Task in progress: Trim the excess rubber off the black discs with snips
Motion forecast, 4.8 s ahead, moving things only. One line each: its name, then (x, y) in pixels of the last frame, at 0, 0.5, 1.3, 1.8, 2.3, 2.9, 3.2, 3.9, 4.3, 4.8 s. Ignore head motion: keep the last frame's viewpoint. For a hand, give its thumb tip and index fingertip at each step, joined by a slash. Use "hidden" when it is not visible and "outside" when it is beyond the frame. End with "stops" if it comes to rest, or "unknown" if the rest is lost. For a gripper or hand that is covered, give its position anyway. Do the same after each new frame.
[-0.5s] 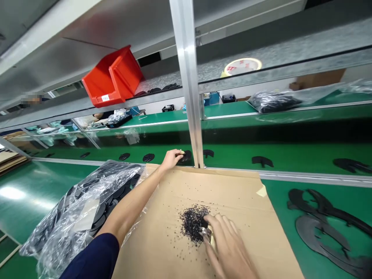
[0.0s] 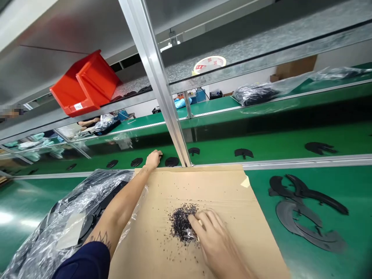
yellow-handled snips: (192, 233) (204, 224) (213, 218) hidden hidden (202, 226) (198, 230) (197, 228) (196, 230) (196, 233)
notched black rubber disc: (159, 153) (183, 224) (191, 218) hidden hidden (180, 226) (174, 229) stops
small black oval disc: hidden hidden hidden hidden (160, 207) (164, 218) (162, 221) (169, 225) stops
left hand: (165, 152)/(164, 150) (180, 216)/(182, 212) (161, 177)/(162, 175) (109, 192)/(114, 190) (155, 196)/(159, 197) (166, 219)/(165, 209) (161, 221)/(160, 215) (171, 220)/(180, 210) (172, 222)/(173, 217) (171, 222)/(174, 215)
right hand: (209, 230)/(188, 219) (191, 217)/(189, 202) (194, 214)/(198, 207) unknown

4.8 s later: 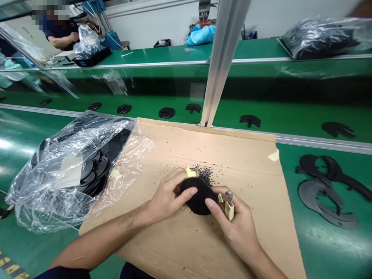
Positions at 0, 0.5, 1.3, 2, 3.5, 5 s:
yellow-handled snips: (228, 205) (224, 213) (223, 218) (235, 204) (215, 200) (216, 203)
notched black rubber disc: (200, 197) (200, 200) (199, 207) (196, 199) (199, 203) (201, 205)
left hand: (197, 188)/(198, 180) (198, 202)/(205, 191) (198, 205)/(205, 195) (198, 201)/(204, 191) (198, 203)/(207, 199) (197, 198)/(206, 193)
right hand: (207, 196)/(207, 193) (210, 203)/(203, 196) (213, 206)/(203, 203) (216, 195)/(211, 186) (227, 196)/(213, 191) (220, 194)/(210, 187)

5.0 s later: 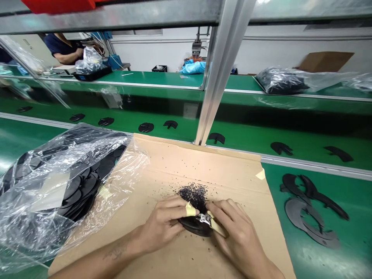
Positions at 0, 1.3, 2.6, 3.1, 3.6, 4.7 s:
yellow-handled snips: (211, 222) (215, 213) (215, 216) (212, 221) (209, 226) (226, 216)
notched black rubber disc: (196, 226) (190, 217) (165, 127) stops
notched black rubber disc: (170, 124) (170, 124) (167, 122) (181, 116) (194, 215) (207, 224)
left hand: (192, 218)/(201, 212) (187, 213)/(195, 207) (185, 126)/(182, 122) (179, 117)/(176, 114) (175, 200)/(174, 199) (195, 206)/(200, 193)
right hand: (215, 212)/(204, 205) (217, 208)/(208, 200) (226, 213)/(216, 203) unknown

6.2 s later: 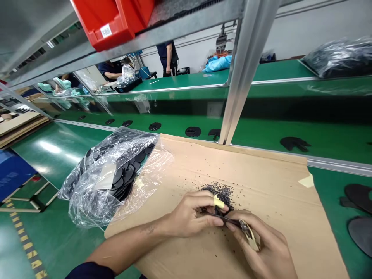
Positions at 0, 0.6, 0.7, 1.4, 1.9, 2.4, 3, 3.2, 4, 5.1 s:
yellow-handled snips: (249, 234) (244, 232) (246, 234) (245, 221) hidden hidden (236, 225) (236, 226) (239, 225) (241, 225)
notched black rubber disc: (224, 219) (222, 218) (223, 220) (212, 203) (209, 201) (206, 199) (215, 211) (217, 213) (215, 208) (224, 217)
left hand: (228, 220)/(229, 208) (227, 223)/(230, 209) (227, 225)/(229, 211) (219, 203)/(219, 195) unknown
right hand: (230, 221)/(229, 219) (227, 221)/(225, 221) (227, 222)/(224, 221) (226, 215)/(224, 209) unknown

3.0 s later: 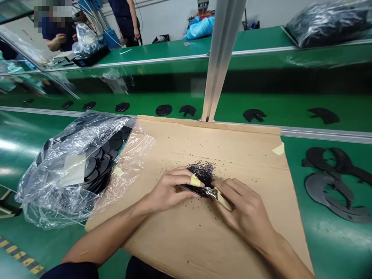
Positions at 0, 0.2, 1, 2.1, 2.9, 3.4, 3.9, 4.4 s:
yellow-handled snips: (218, 197) (218, 198) (220, 197) (222, 197) (221, 198) (232, 191) (228, 191) (224, 194)
notched black rubber disc: (196, 190) (198, 192) (197, 187) (204, 196) (205, 197) (203, 183) (196, 149) (193, 106)
left hand: (202, 194)/(206, 185) (202, 195)/(207, 188) (200, 188)/(197, 180) (195, 189)/(207, 187) (198, 193)/(210, 186) (201, 185)/(207, 175) (191, 145)/(194, 143) (195, 107)/(193, 103)
right hand: (216, 193)/(209, 183) (219, 193)/(212, 185) (213, 192)/(210, 185) (222, 190)/(213, 181) (225, 189)/(216, 185) (213, 189)/(214, 180) (226, 186)/(221, 178) (230, 190)/(221, 185)

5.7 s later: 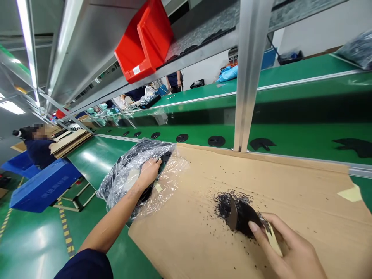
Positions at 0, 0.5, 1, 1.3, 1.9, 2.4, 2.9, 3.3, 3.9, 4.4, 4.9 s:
notched black rubber disc: (243, 216) (241, 223) (239, 229) (245, 225) (245, 223) (244, 223) (242, 224) (239, 226) (242, 227) (239, 225) (236, 224)
small black oval disc: hidden (206, 181) (231, 193) (221, 188) (219, 194) (221, 205) (227, 214) stops
left hand: (156, 166)/(162, 166) (193, 186)/(195, 181) (233, 212)/(224, 199) (221, 195)/(212, 192) (221, 200)/(218, 189) (226, 205)/(220, 194) (231, 209)/(221, 207) (230, 208)/(219, 205) (228, 206)/(213, 208) (228, 208)/(217, 207) (228, 208)/(228, 217)
right hand: (250, 221)/(252, 221) (252, 221)/(242, 209) (249, 222)/(244, 223) (253, 219)/(250, 218) (253, 218)/(256, 223) (252, 218)/(254, 222) (247, 218)/(245, 218) (248, 220)/(244, 218) (249, 221)/(250, 224) (247, 222)/(248, 222) (245, 224)/(246, 224)

